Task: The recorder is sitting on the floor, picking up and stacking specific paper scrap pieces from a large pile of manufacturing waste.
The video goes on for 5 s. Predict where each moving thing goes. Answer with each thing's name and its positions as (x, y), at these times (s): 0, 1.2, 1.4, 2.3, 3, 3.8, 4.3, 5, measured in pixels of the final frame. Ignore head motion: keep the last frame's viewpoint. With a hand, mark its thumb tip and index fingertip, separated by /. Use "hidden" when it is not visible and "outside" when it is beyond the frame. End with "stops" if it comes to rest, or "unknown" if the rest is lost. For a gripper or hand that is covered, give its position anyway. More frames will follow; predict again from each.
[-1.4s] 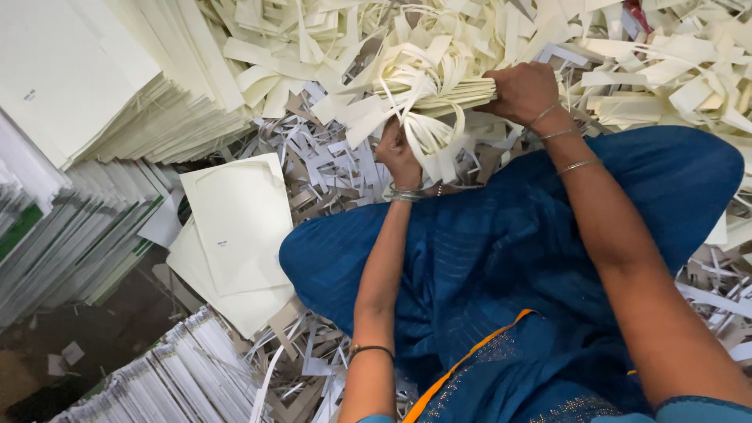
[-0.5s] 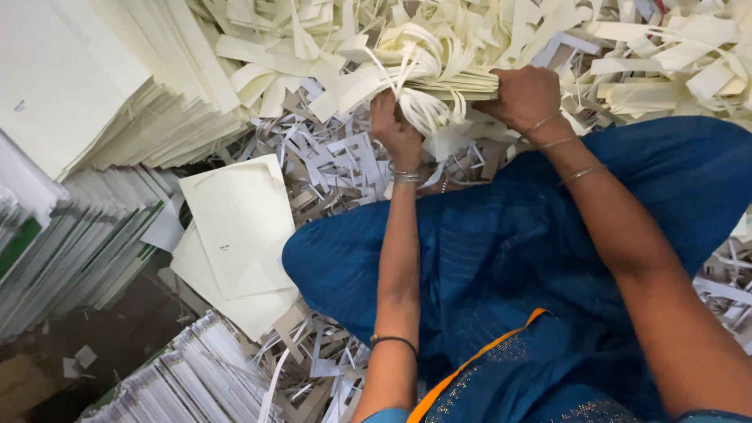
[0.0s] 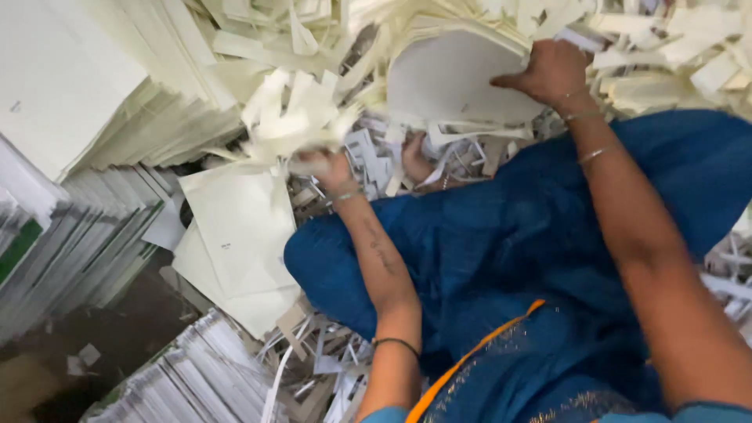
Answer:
stack of cream paper sheets: (458, 73) (459, 69) (454, 77) (470, 88) (467, 94) (470, 102) (470, 104) (467, 95)
left hand: (321, 131)/(310, 122) (465, 102)/(477, 68) (463, 127)/(476, 95) (448, 136)/(452, 117) (441, 139)/(441, 126) (427, 158)/(436, 129) (414, 125)/(419, 120) (441, 122)/(450, 108)
right hand: (493, 93)/(534, 79) (495, 79)/(501, 74) (504, 77)/(500, 74) (503, 97)/(515, 79) (513, 111)/(512, 87) stops

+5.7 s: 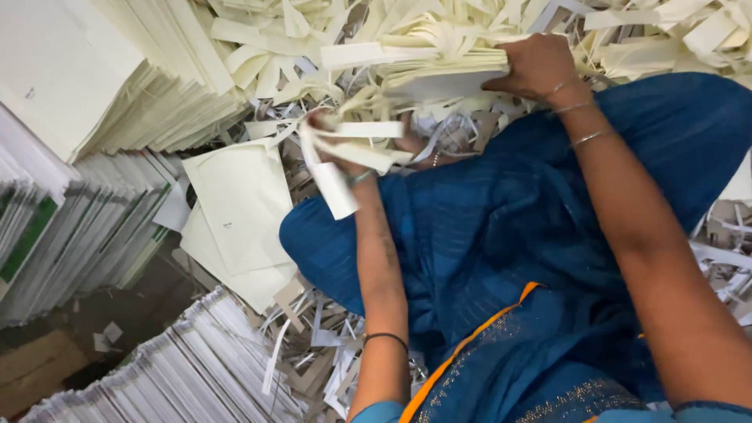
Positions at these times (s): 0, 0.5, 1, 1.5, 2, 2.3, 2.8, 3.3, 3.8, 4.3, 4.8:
stack of cream paper sheets: (449, 73) (444, 78) (448, 76) (452, 93) (453, 99) (457, 97) (451, 92) stops
left hand: (348, 124)/(344, 113) (278, 177)/(256, 165) (410, 116)/(414, 76) (411, 117)/(417, 103) (425, 121)/(430, 110) (435, 118)/(436, 109) (421, 118)/(424, 102) (303, 143)/(303, 132) (417, 136)/(421, 120) (397, 98)/(404, 74) (399, 106)/(409, 81)
right hand: (483, 89)/(493, 63) (476, 92)/(488, 68) (479, 98)/(489, 61) (485, 106)/(483, 73) (486, 116)/(483, 83) (485, 109)/(483, 81) (483, 106)/(484, 79) (475, 111)/(479, 78) (474, 109)/(485, 85) (473, 112)/(484, 87) (474, 111)/(484, 81)

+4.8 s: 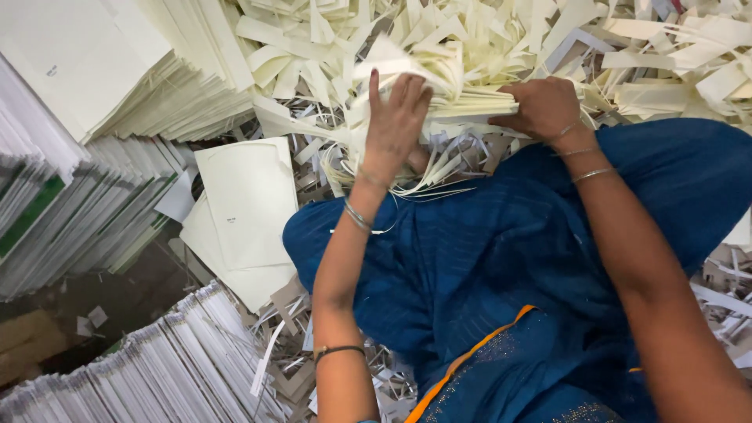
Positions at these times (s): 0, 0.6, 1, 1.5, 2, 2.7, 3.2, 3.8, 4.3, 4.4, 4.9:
left hand: (417, 115)/(428, 91) (430, 141)/(427, 117) (426, 130)/(424, 117) (446, 125)/(449, 115) (445, 130)/(453, 118) (420, 110)/(424, 102) (316, 136)/(325, 125) (413, 128)/(418, 101) (424, 125)/(424, 108) (423, 127)/(426, 108) (434, 113)/(436, 108)
right hand: (489, 122)/(500, 93) (496, 108)/(495, 99) (495, 111)/(495, 98) (503, 114)/(499, 97) (499, 120)/(501, 99) (504, 105)/(509, 80) (495, 129)/(513, 100) (494, 120)/(503, 91) (498, 118)/(504, 97) (500, 115)/(506, 96) (512, 121)/(506, 99)

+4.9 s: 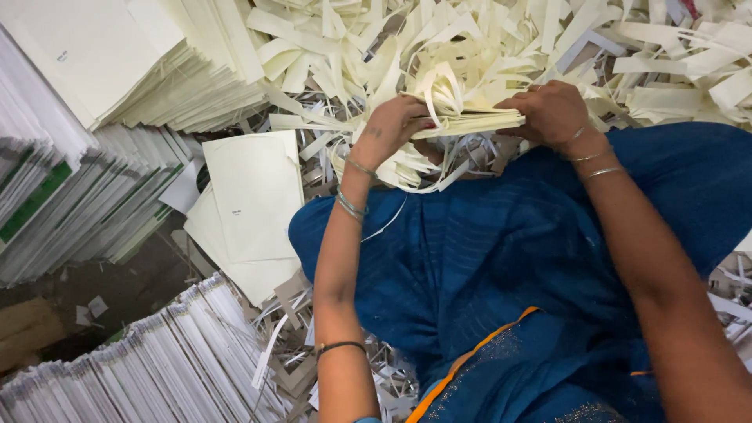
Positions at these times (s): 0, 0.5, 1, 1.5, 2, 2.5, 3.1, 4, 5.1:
left hand: (428, 119)/(430, 114) (435, 133)/(446, 116) (434, 119)/(440, 112) (326, 132)/(325, 129) (427, 92)/(420, 78) (418, 78)/(411, 60) (406, 108)/(407, 100) (332, 99)/(326, 94) (444, 113)/(444, 105)
right hand: (505, 130)/(500, 108) (504, 129)/(500, 106) (504, 123)/(501, 104) (493, 131)/(503, 100) (502, 125)/(510, 98) (500, 129)/(512, 98) (501, 129)/(513, 93) (499, 129)/(511, 97) (503, 137)/(504, 114)

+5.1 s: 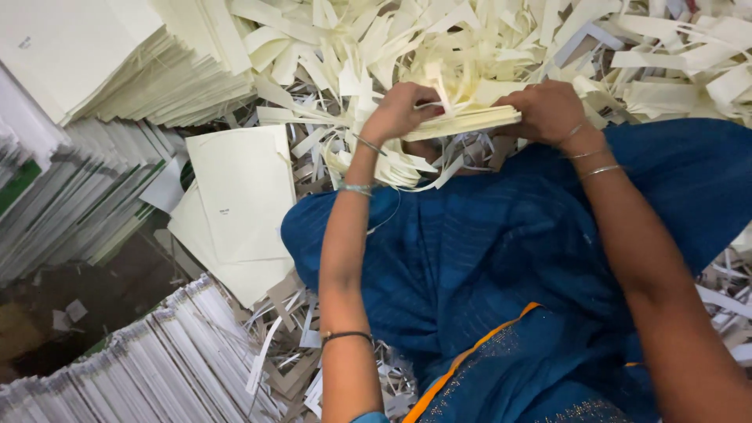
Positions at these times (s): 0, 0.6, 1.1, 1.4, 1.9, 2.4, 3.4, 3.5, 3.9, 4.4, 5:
stack of cream paper sheets: (464, 119) (467, 109) (462, 107) (461, 102) (463, 105) (472, 107) (476, 105) (469, 103) (472, 104) (461, 99) (459, 99)
left hand: (439, 105)/(439, 97) (431, 106)/(436, 99) (392, 100)/(394, 91) (305, 107)/(301, 102) (403, 100)/(403, 87) (420, 125)/(425, 104) (425, 109)/(437, 97) (425, 109)/(435, 98) (428, 138)/(440, 110) (353, 92)/(352, 90) (368, 90)/(348, 67)
right hand: (497, 131)/(499, 107) (494, 129)/(493, 101) (493, 128)/(497, 97) (494, 125)/(504, 92) (495, 129)/(503, 97) (497, 125)/(503, 99) (500, 122)/(501, 99) (499, 122)/(502, 99) (499, 124)/(501, 100) (494, 122)/(502, 95) (492, 121)/(502, 87)

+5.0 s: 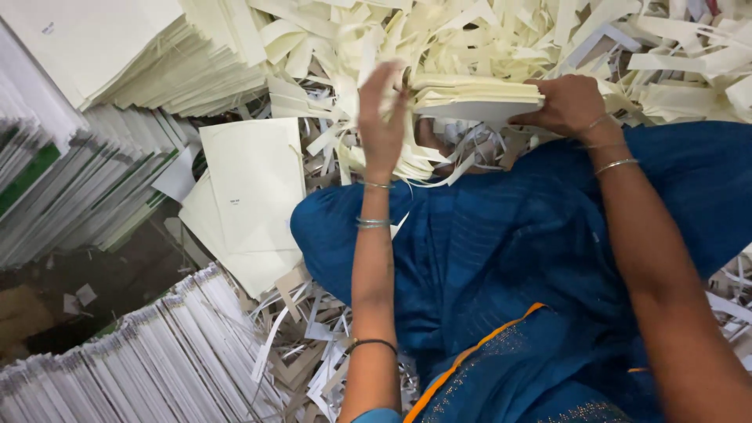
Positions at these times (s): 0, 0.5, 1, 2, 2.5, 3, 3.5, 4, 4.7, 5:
stack of cream paper sheets: (477, 99) (481, 94) (505, 78) (482, 48) (482, 53) (462, 80) (503, 74) (505, 88) (497, 97) (502, 93)
left hand: (387, 87)/(368, 64) (429, 104)/(414, 80) (465, 72)/(471, 38) (391, 127)/(397, 113) (418, 132)/(419, 117) (427, 126)/(423, 110) (400, 95)/(387, 79) (454, 258)/(474, 213) (417, 84)/(416, 85) (359, 104)/(378, 90)
right hand: (510, 121)/(522, 87) (513, 118)/(525, 84) (527, 96)/(550, 32) (504, 83)/(538, 15) (504, 77)/(514, 53) (485, 100)/(494, 68) (515, 93)/(526, 63) (518, 96)/(531, 71) (508, 107)/(519, 81) (518, 101)/(530, 77)

